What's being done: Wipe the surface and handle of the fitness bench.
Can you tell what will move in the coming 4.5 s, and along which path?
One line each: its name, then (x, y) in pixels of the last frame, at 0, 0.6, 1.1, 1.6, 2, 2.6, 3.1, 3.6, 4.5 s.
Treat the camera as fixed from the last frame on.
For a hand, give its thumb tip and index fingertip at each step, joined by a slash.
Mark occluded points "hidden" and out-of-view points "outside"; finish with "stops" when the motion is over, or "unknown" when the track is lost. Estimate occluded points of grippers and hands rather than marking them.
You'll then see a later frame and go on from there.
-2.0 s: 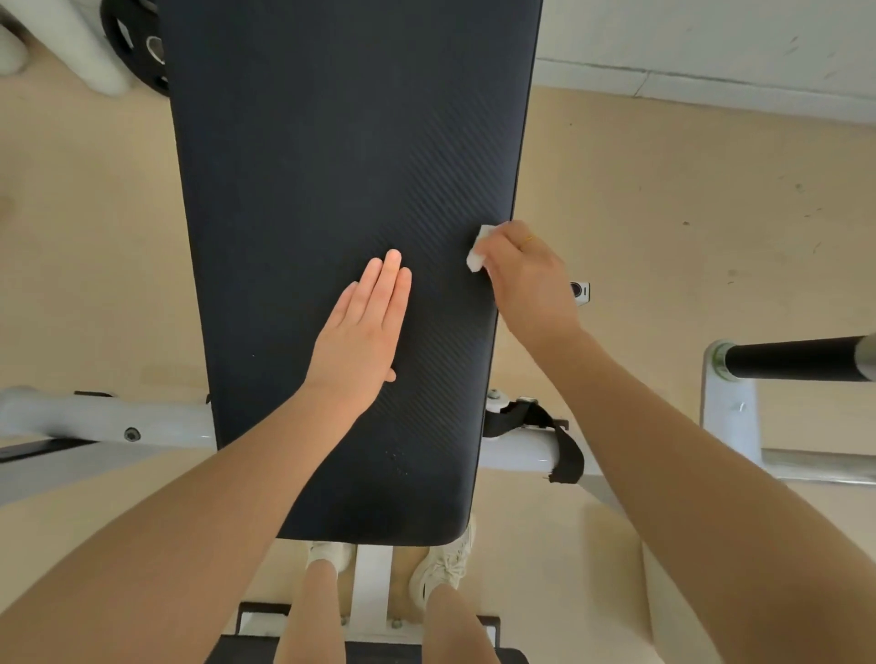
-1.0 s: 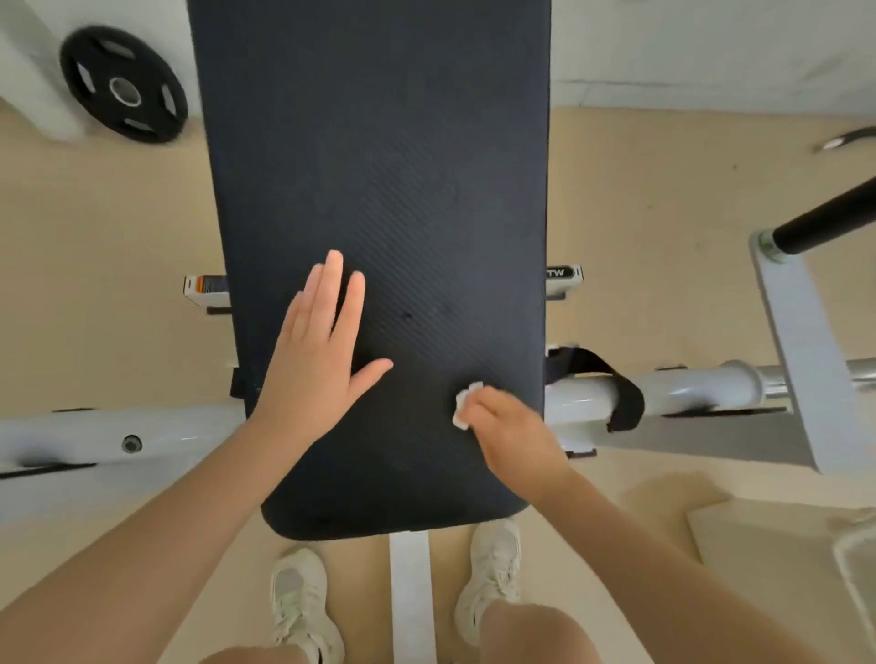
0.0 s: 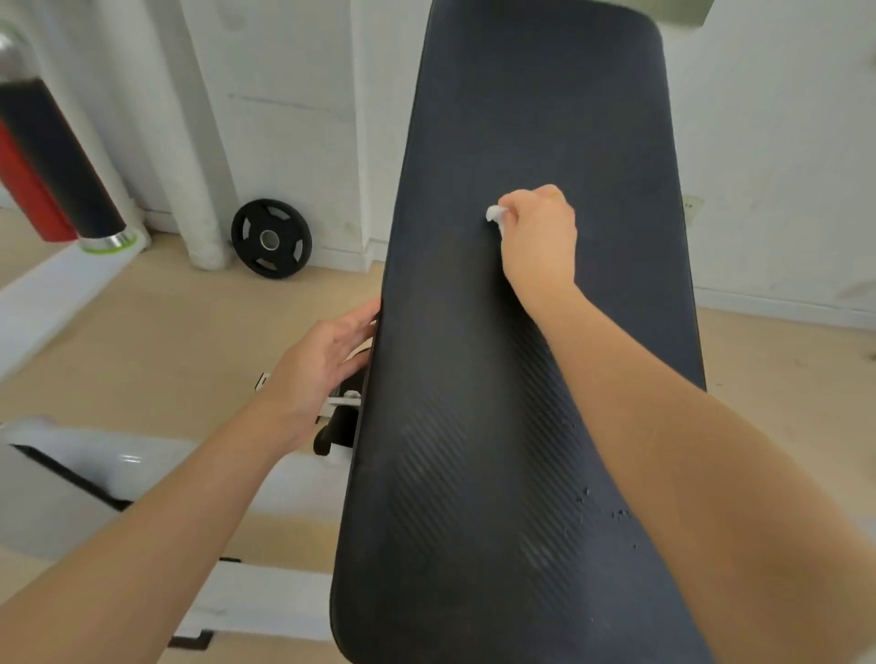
white wet wipe: (495, 215) (502, 226) (419, 324) (432, 307) (512, 282) (537, 287) (564, 310) (591, 401) (668, 435)
left hand: (348, 323)/(387, 291) (397, 315)/(403, 265) (369, 304)/(390, 272) (375, 334)/(416, 324) (456, 425)/(421, 320) (498, 448)/(454, 307) (542, 458)/(508, 313) (576, 489)/(564, 342) (603, 580)/(578, 425)
right hand: (523, 214)/(498, 209) (516, 243)/(496, 232) (431, 347)/(417, 343) (449, 330)/(435, 337) (526, 297)/(504, 299) (550, 301)/(529, 302) (582, 324)/(557, 325) (612, 413)/(589, 421) (687, 456)/(663, 460)

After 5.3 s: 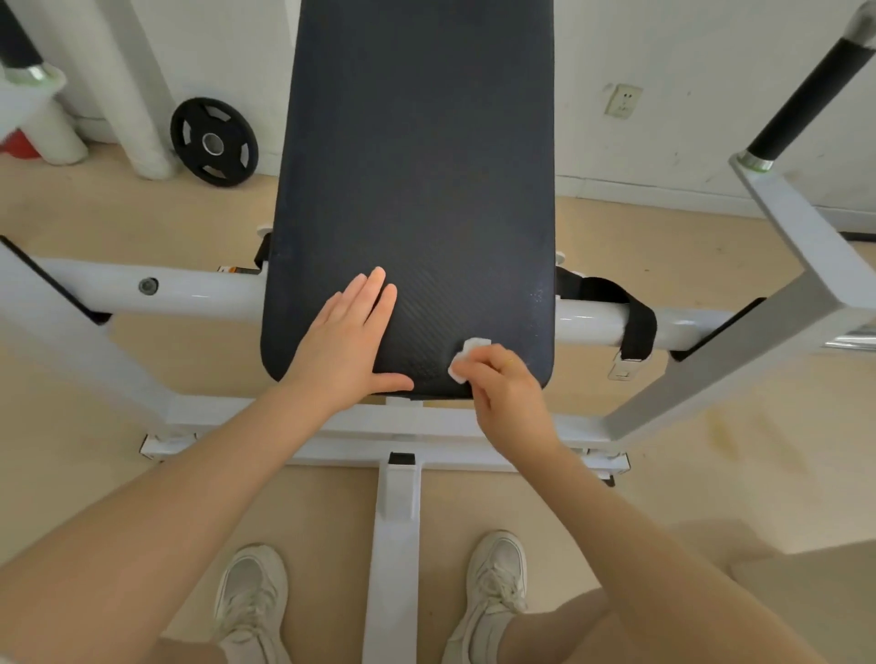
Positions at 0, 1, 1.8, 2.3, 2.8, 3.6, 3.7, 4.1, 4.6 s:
white wet wipe: (467, 357) (380, 344) (300, 208) (314, 241) (326, 369) (533, 331) (519, 294) (325, 177) (270, 171)
left hand: (417, 373)/(396, 275) (368, 380)/(348, 277) (230, 287)/(271, 274) (226, 293)/(269, 275) (258, 311)/(270, 276) (394, 348)/(368, 268) (384, 318)/(362, 245) (271, 190)/(261, 162) (268, 227)/(294, 219)
right hand: (477, 384)/(457, 376) (392, 367)/(372, 367) (312, 210)/(298, 215) (321, 258)/(313, 257) (335, 393)/(321, 401) (536, 332)/(525, 330) (526, 308)/(515, 295) (326, 164)/(316, 175) (271, 161)/(259, 166)

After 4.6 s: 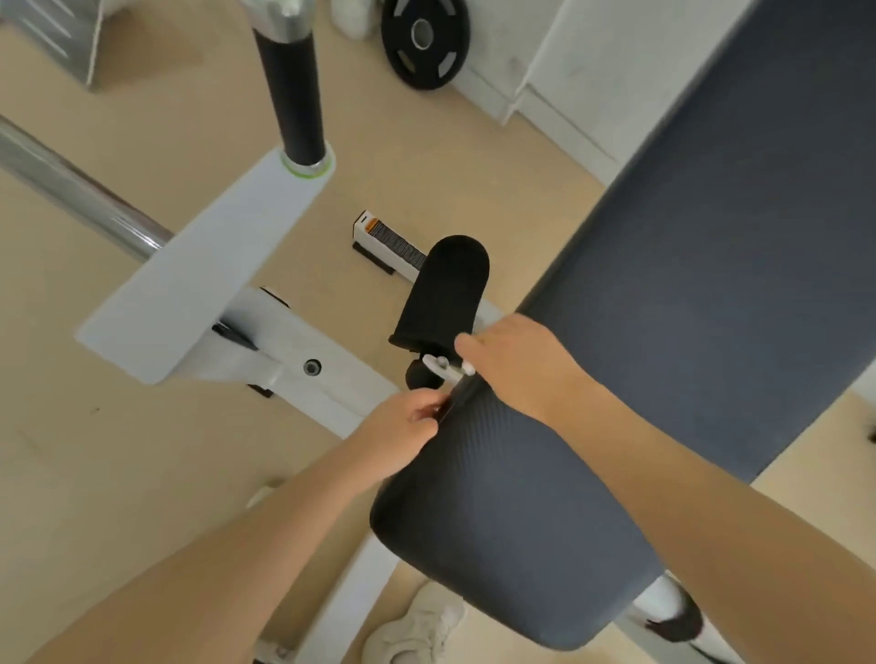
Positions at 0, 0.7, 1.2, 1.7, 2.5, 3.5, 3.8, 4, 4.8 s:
white wet wipe: (468, 364) (512, 279) (581, 240) (551, 247) outside outside outside outside outside
left hand: (436, 415)/(460, 397) (527, 339)/(520, 342) (541, 325)/(514, 307) (558, 310)/(530, 293) (717, 133)/(668, 105) (833, 76)/outside (874, 49)/outside outside outside
right hand: (474, 358)/(460, 346) (529, 297)/(517, 302) (603, 226)/(589, 210) (571, 265)/(537, 250) outside/(768, 23) outside outside outside outside

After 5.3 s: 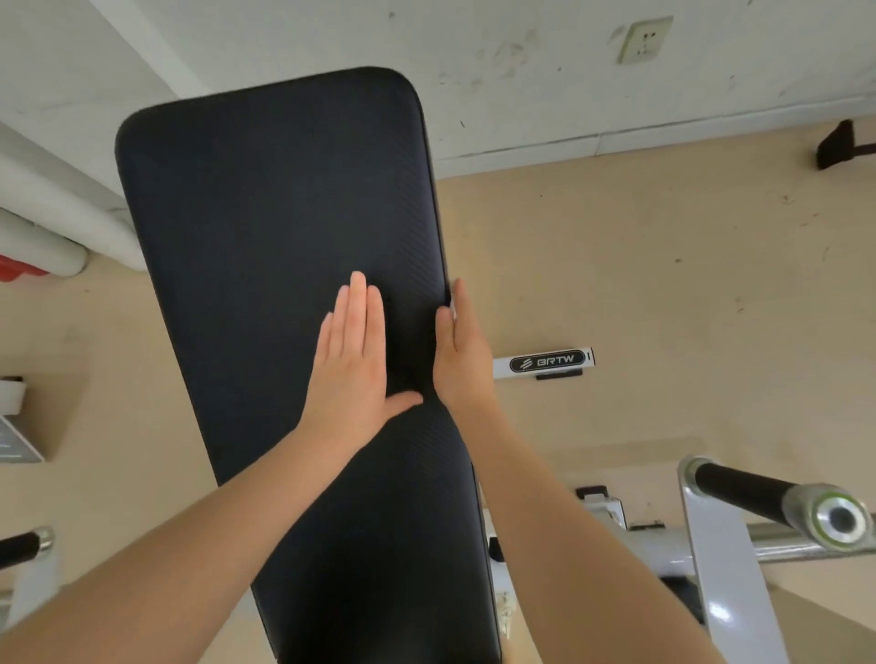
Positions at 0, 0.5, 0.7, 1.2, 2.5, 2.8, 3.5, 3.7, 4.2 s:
white wet wipe: (453, 304) (479, 464) (474, 436) (497, 611) outside outside (304, 653) (279, 644) (253, 620)
left hand: (419, 399)/(368, 284) (444, 519)/(406, 428) (431, 577)/(406, 468) (421, 617)/(431, 535) (399, 633)/(397, 568) (314, 662)/(292, 604) outside outside/(215, 660) outside/(209, 659)
right hand: (444, 305)/(458, 275) (475, 474)/(477, 438) (473, 448)/(479, 416) (494, 617)/(497, 584) outside outside outside (268, 637)/(275, 622) (258, 628)/(247, 611)

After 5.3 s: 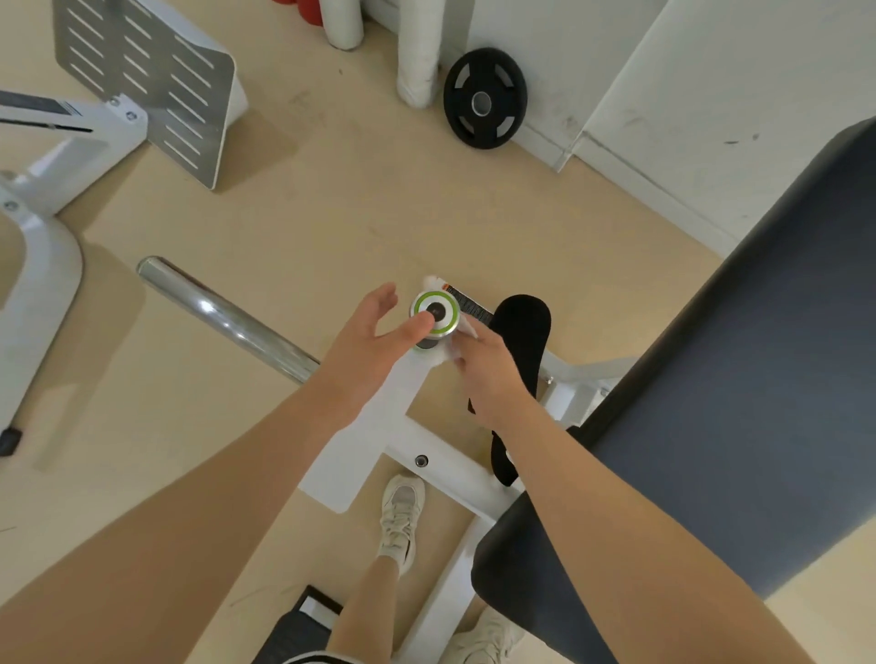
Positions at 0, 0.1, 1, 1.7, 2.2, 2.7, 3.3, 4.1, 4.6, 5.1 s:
white wet wipe: (458, 326) (438, 285) (470, 357) (620, 461) outside outside outside outside outside outside
left hand: (434, 313)/(405, 277) (434, 312)/(407, 274) (386, 290)/(407, 290) (633, 416)/(634, 382) outside outside outside outside outside outside
right hand: (446, 336)/(418, 317) (448, 316)/(426, 290) (483, 343)/(460, 337) (668, 427)/(619, 405) outside outside outside outside outside outside

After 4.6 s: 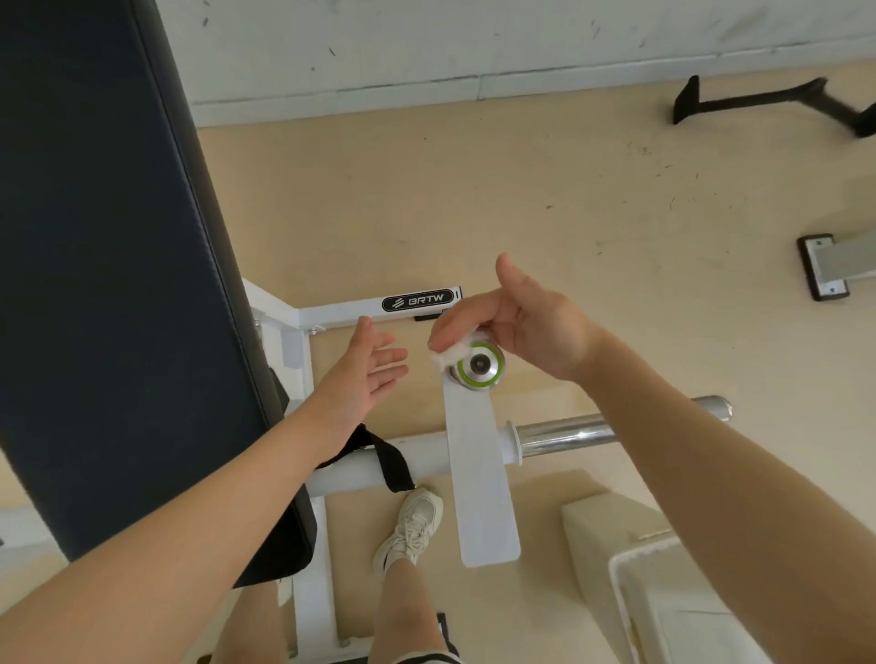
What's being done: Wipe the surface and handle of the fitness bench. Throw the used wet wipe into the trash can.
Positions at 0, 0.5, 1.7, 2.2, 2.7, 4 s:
white wet wipe: (454, 350) (507, 358) (411, 471) outside outside hidden
white trash can swing lid: (691, 616) (691, 616) (691, 616) (691, 616) (691, 616) (704, 640)
left hand: (365, 316)/(401, 333) (394, 327)/(435, 336) (397, 418)/(421, 389) outside outside (720, 626)/(794, 657)
right hand: (485, 263)/(441, 354) (569, 319)/(488, 347) (412, 448)/(411, 461) (382, 657)/(393, 638) outside outside

